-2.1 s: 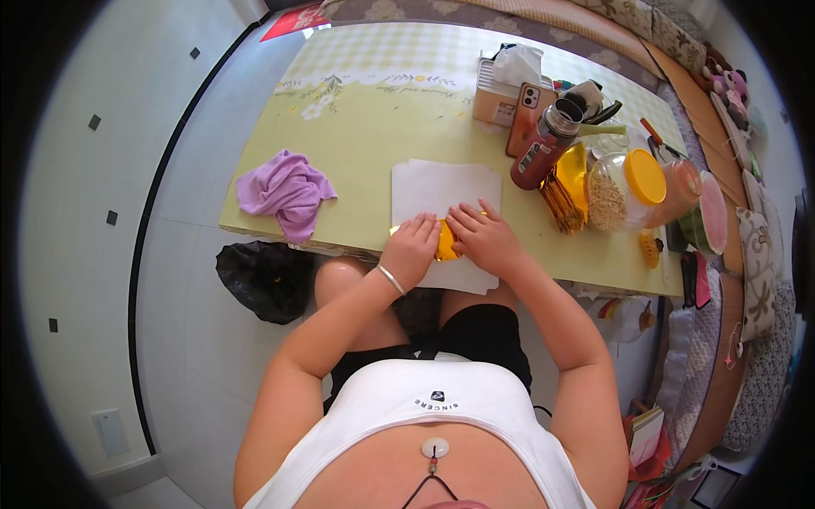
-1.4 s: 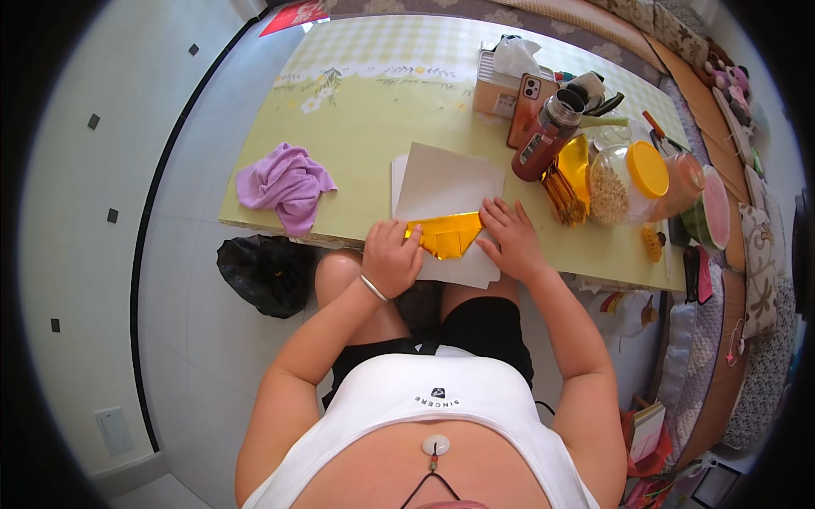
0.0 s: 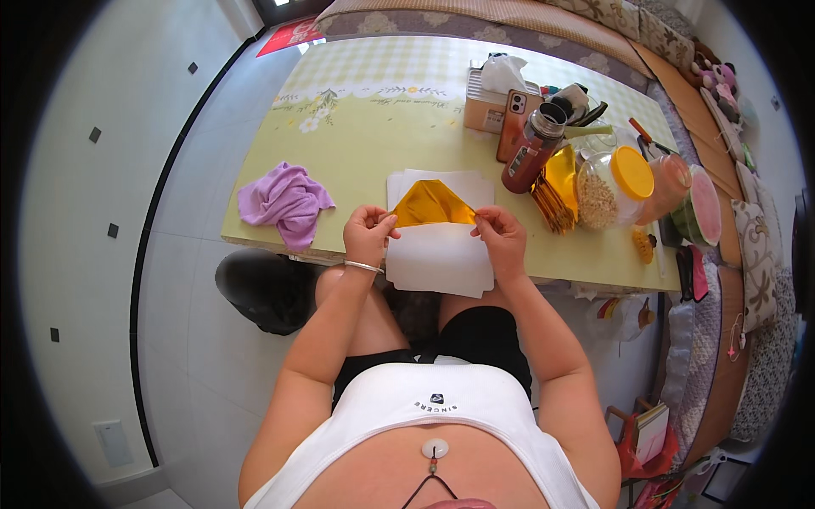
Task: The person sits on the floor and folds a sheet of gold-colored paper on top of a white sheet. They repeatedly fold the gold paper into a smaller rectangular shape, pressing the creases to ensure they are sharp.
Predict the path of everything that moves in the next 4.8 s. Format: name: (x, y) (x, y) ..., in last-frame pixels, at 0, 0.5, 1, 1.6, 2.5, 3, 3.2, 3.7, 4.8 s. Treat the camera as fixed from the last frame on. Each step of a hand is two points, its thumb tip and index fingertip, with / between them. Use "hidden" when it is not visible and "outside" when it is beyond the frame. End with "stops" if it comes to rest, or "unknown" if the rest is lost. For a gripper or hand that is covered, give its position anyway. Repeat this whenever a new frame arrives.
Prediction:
gold foil paper sheet: (433, 206) (431, 212) (442, 227) (522, 226) (560, 184) (559, 177) stops
gold foil paper sheet: (439, 239) (439, 239) (439, 239) (439, 239) (439, 239) (439, 239) (439, 239) (400, 348) (437, 249)
left hand: (393, 216)/(387, 213) (387, 221)/(386, 216) (397, 231)/(397, 226) (476, 255)/(474, 249) (554, 212)/(555, 218) (559, 208)/(551, 222) (546, 216)/(537, 228) (431, 298)/(429, 289) (410, 237)/(397, 202)
right hand: (479, 217)/(477, 210) (479, 222)/(477, 217) (484, 240)/(481, 234) (579, 231)/(573, 223) (566, 242)/(563, 244) (557, 239)/(557, 234) (557, 244)/(557, 241) (424, 363)/(422, 338) (480, 235)/(478, 240)

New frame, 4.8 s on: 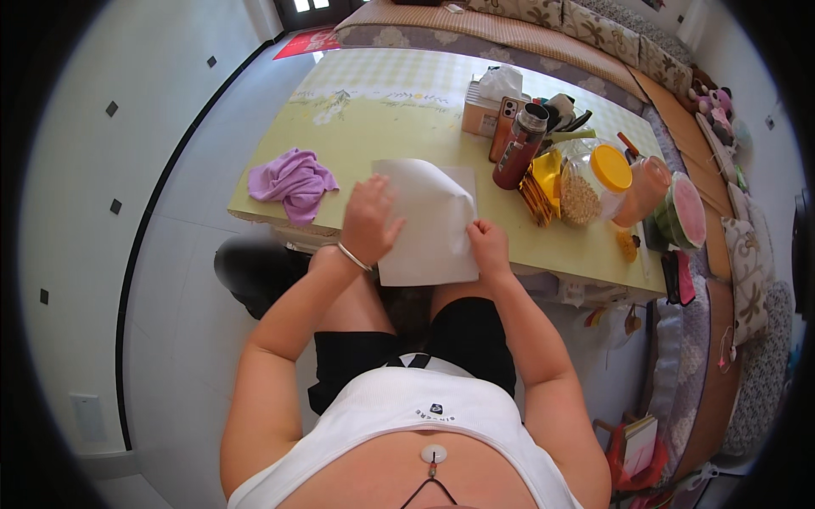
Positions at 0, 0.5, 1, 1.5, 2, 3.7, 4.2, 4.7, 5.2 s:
gold foil paper sheet: (427, 223) (432, 218) (421, 215) (426, 215) (424, 216) (426, 188) stops
left hand: (403, 218)/(393, 185) (418, 242)/(411, 207) (420, 239)/(415, 202) (421, 235)/(416, 203) (432, 275)/(431, 221) (393, 197)/(384, 205) (395, 195)/(384, 205) (430, 232)/(423, 195) (434, 242)/(433, 204)
right hand: (468, 225)/(466, 230) (472, 225)/(479, 208) (448, 224)/(441, 197) (444, 214)/(453, 185) (449, 213)/(456, 185) (461, 196)/(472, 202) (466, 197)/(474, 204) (466, 198)/(473, 205) (469, 200)/(477, 197)

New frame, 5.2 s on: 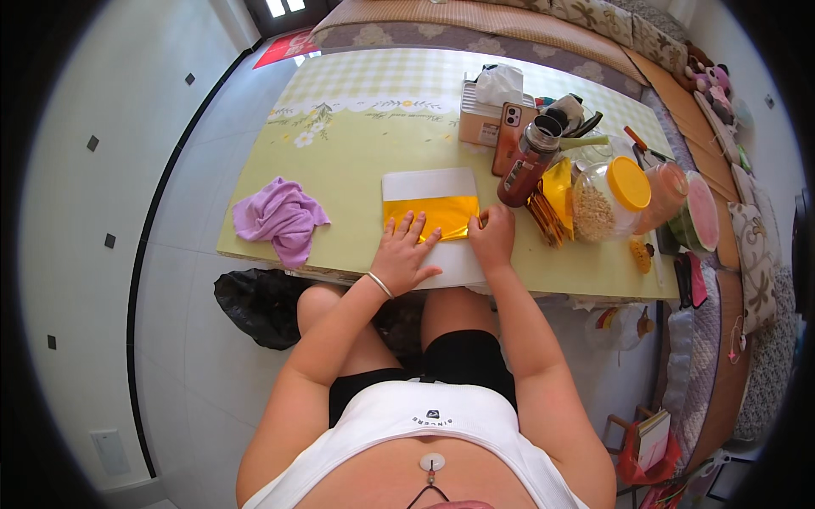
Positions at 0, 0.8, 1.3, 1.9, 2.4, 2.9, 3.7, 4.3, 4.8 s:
gold foil paper sheet: (432, 218) (428, 220) (431, 225) (435, 237) (434, 239) (432, 240) (440, 239) stops
left hand: (440, 270)/(436, 228) (392, 217)/(383, 197) (393, 218)/(392, 218) (396, 235)/(385, 235) (396, 236)/(384, 236) (424, 264)/(421, 229) (434, 245)/(436, 242) (435, 264)/(438, 243) (412, 241)/(408, 236)
right hand: (475, 219)/(483, 214) (467, 215)/(473, 196) (475, 210)/(473, 212) (475, 236)/(483, 244) (472, 240)/(483, 233) (435, 273)/(441, 235) (467, 252)/(463, 240) (461, 270)/(463, 268) (465, 235)/(473, 235)

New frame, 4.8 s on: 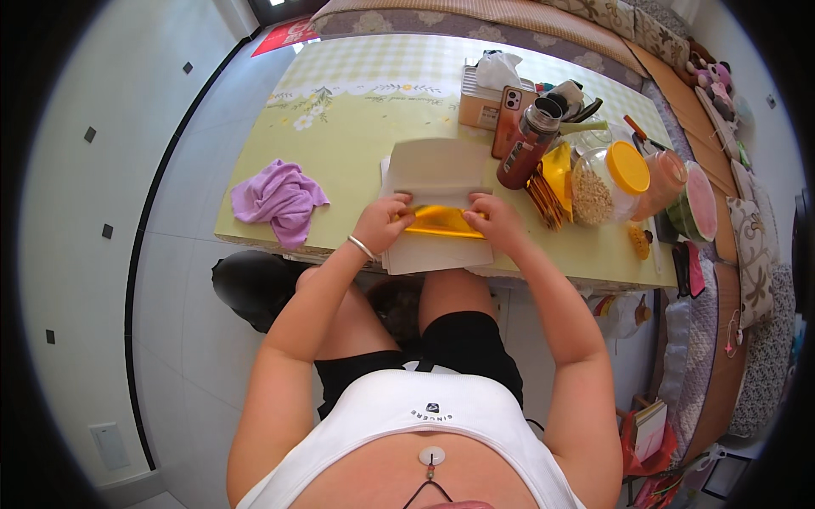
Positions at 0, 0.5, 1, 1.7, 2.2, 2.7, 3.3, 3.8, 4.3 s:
gold foil paper sheet: (441, 215) (442, 211) (444, 212) (438, 215) (431, 204) (432, 201) (427, 205) (419, 211) (426, 214)
left hand: (412, 221)/(408, 217) (439, 234)/(439, 199) (450, 254)/(445, 209) (411, 252)/(406, 203) (435, 231)/(434, 227) (436, 231)/(431, 227) (437, 220)/(430, 224) (437, 220)/(434, 216) (405, 232)/(411, 219)
right hand: (465, 217)/(473, 217) (466, 204)/(478, 203) (475, 200)/(487, 202) (461, 249)/(465, 216) (465, 233)/(465, 224) (464, 232)/(466, 232) (461, 222)/(464, 199) (438, 255)/(445, 210) (433, 269)/(426, 228)

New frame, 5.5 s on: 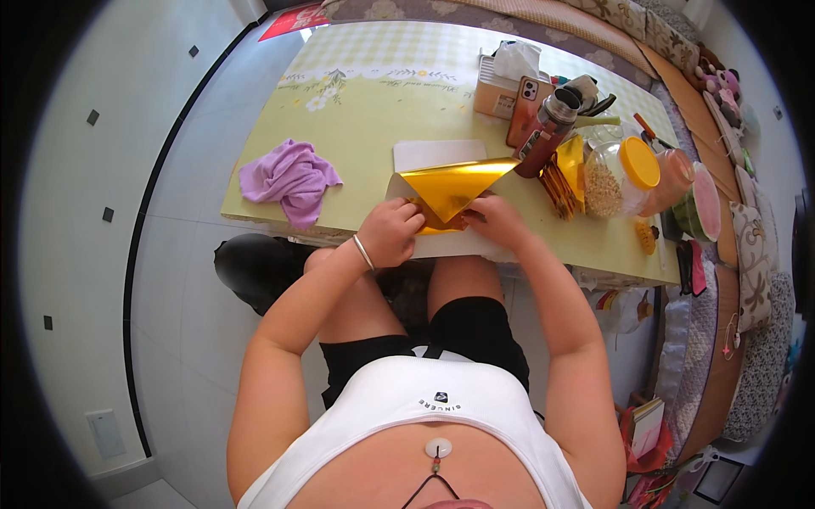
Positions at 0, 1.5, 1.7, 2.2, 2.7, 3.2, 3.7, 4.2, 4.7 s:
gold foil paper sheet: (441, 221) (439, 210) (436, 211) (447, 216) (450, 223) (458, 230) (450, 185) (447, 184) (452, 191)
left hand: (411, 237)/(423, 218) (417, 206)/(421, 190) (412, 223)/(412, 217) (422, 207)/(421, 188) (417, 230)/(420, 210) (419, 232)/(419, 224) (410, 197)/(404, 191) (405, 191)/(404, 191) (409, 198)/(405, 186)
right hand: (468, 217)/(459, 208) (439, 225)/(436, 205) (439, 225)/(436, 207) (469, 194)/(456, 172) (473, 227)/(470, 205) (485, 230)/(481, 214) (487, 190)/(489, 187) (485, 195)/(485, 192) (490, 205)/(489, 204)

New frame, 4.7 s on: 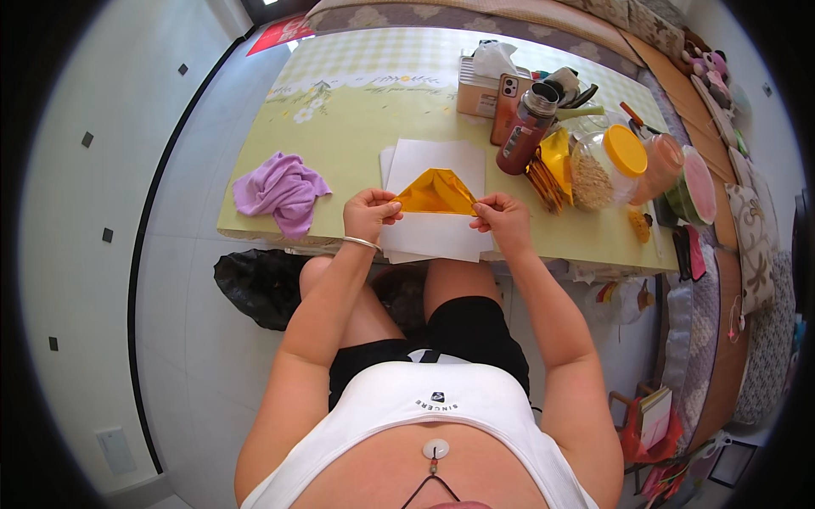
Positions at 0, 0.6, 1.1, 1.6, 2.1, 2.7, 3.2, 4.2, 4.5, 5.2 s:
gold foil paper sheet: (437, 193) (536, 206) (559, 162) (553, 167) (549, 158) (556, 165) stops
gold foil paper sheet: (437, 221) (447, 201) (448, 201) (440, 211) (435, 216) (429, 209) (433, 214) (432, 193) stops
left hand: (396, 203)/(392, 192) (417, 236)/(414, 214) (415, 240)/(413, 214) (419, 240)/(413, 215) (418, 241)/(414, 211) (418, 215)/(411, 182) (403, 269)/(405, 215) (401, 206)/(388, 212) (398, 208)/(388, 213) (406, 220)/(399, 202)
right hand: (476, 204)/(475, 203) (575, 213)/(572, 201) (570, 118)/(565, 115) (558, 128)/(558, 127) (549, 163)/(551, 150) (473, 247)/(476, 229) (487, 262)/(461, 222) (470, 181)/(478, 187) stops

